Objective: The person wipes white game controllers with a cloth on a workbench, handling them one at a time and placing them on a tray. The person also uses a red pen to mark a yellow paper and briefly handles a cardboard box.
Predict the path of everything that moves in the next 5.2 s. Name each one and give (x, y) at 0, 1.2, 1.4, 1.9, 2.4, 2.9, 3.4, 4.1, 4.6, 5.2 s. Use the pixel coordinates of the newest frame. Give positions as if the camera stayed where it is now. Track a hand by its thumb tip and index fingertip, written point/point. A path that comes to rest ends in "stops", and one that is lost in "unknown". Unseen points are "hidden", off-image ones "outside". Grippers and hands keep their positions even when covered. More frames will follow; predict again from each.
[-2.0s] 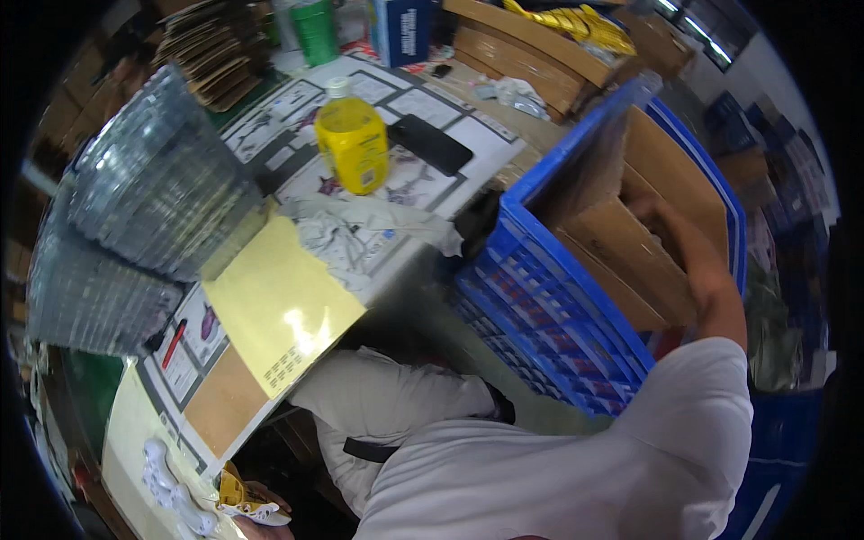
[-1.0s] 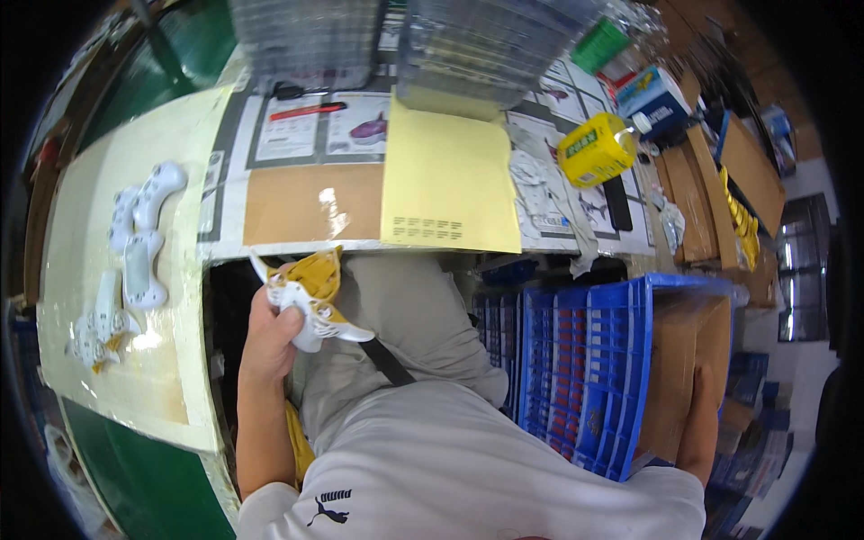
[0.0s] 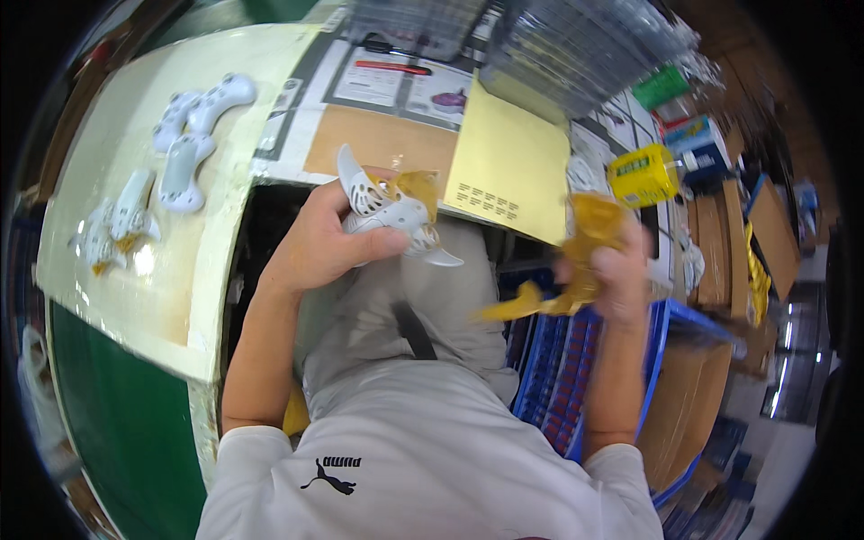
white and gold toy shark body: (394, 209) (358, 226) (359, 229) (364, 227) (360, 221) (354, 229) (350, 228) (96, 194) (142, 111) (134, 130)
segmented white and gold shark tail: (583, 256) (441, 226) (445, 226) (432, 220) (427, 230) (438, 207) (427, 215) (123, 90) (167, 63) (161, 77)
white and gold toy shark body: hidden outside outside outside outside outside outside outside outside (83, 474)
left hand: (404, 239)/(398, 186) (372, 274)/(376, 207) (373, 276)/(376, 210) (369, 268)/(373, 214) (377, 261)/(388, 204) (372, 267)/(382, 197) (369, 270)/(379, 190) (120, 168)/(120, 170) (153, 87)/(141, 101) (86, 450)/(97, 479)
right hand: (589, 257)/(576, 209) (426, 266)/(418, 201) (426, 262)/(418, 206) (421, 256)/(428, 209) (408, 272)/(404, 217) (430, 228)/(422, 196) (424, 239)/(417, 198) (408, 233)/(401, 240) (425, 257)/(423, 262) (403, 239)/(403, 242)

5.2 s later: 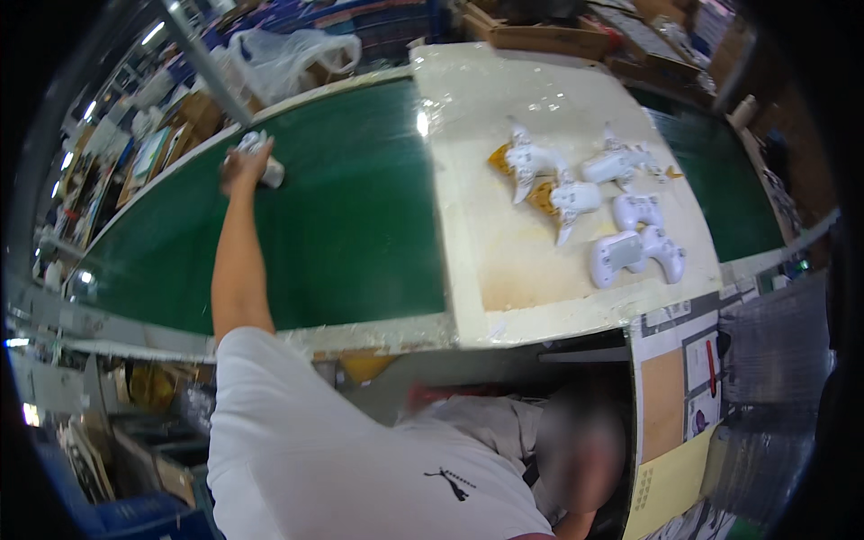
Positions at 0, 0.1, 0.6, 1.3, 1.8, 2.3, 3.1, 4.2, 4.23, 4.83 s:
white and gold toy shark body: (251, 148) (253, 146) (274, 125) (330, 125) (416, 176) (570, 294) (537, 289) (554, 422) (555, 407) (577, 420)
white game controller: (271, 173) (278, 174) hidden hidden (357, 170) (516, 200) (503, 218) stops
segmented white and gold shark tail: hidden hidden hidden hidden hidden hidden (601, 529) (608, 460) (611, 462) (616, 471)
left hand: (267, 142)/(236, 154) (281, 147)/(249, 150) (277, 143)/(256, 127) (318, 137)/(295, 116) (370, 152)/(364, 144) (499, 279)/(510, 213) (528, 318)/(529, 286) (565, 446)/(574, 422) (564, 437)/(575, 409) (566, 448)/(596, 412)
right hand: (587, 442)/(582, 442) (583, 440)/(579, 440) (606, 507)/(605, 503) outside outside outside outside/(627, 502) (617, 474)/(634, 455) (620, 476)/(637, 454) (588, 477)/(614, 444)

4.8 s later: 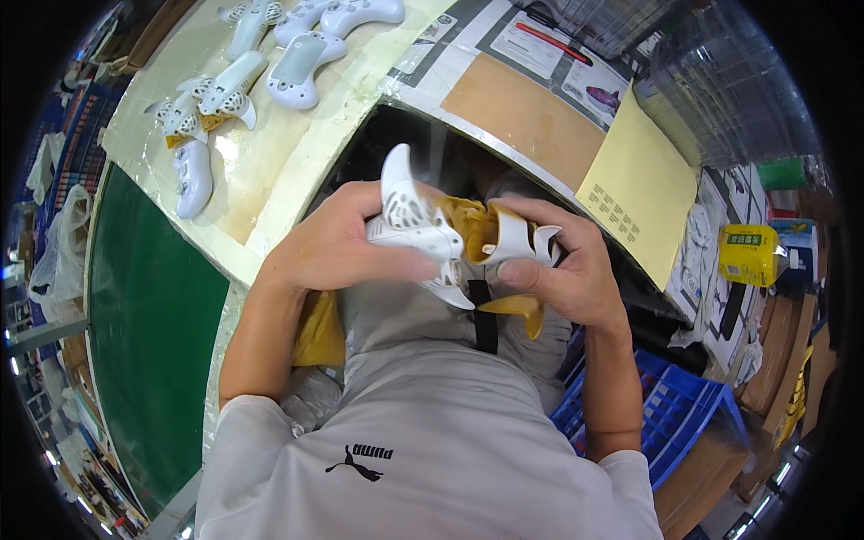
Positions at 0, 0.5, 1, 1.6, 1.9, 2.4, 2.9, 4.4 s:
white and gold toy shark body: (425, 229) (434, 236) (400, 183) outside outside (404, 24) stops
segmented white and gold shark tail: (520, 240) (505, 239) (526, 90) outside outside outside stops
white and gold toy shark body: (229, 90) (229, 90) (229, 90) (229, 90) (229, 90) (233, 88) (306, 90) (457, 253)
left hand: (427, 274)/(439, 202) (443, 285)/(453, 224) (404, 234)/(413, 155) outside (417, 13)/(371, 2) (246, 93)/(231, 77) (233, 71)/(313, 57) (445, 305)/(468, 216)
right hand: (502, 275)/(497, 210) (498, 276)/(506, 228) (627, 167)/(589, 107) (747, 402)/(741, 407) (711, 336)/(705, 340) (707, 329)/(699, 333) (752, 420)/(744, 413) (530, 302)/(551, 240)

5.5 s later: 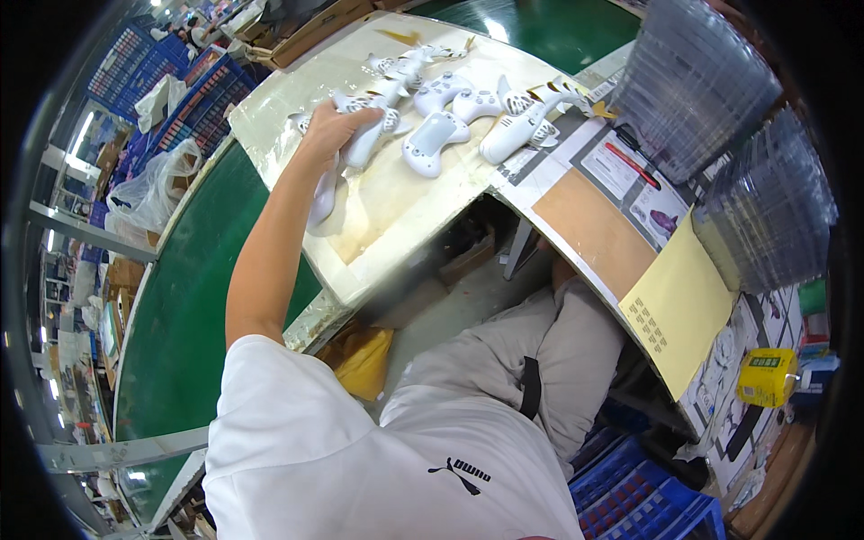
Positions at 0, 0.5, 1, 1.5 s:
white and gold toy shark body: (305, 124) (313, 129) (270, 105) (619, 244)
segmented white and gold shark tail: hidden hidden (641, 339) (575, 306)
left hand: (379, 108)/(360, 111) (334, 140)/(326, 121) (297, 92)/(323, 103) (492, 197)/(528, 213)
right hand: (745, 482)/(748, 483) (747, 525)/(752, 526) (667, 359)/(654, 301) (618, 260)/(574, 246)

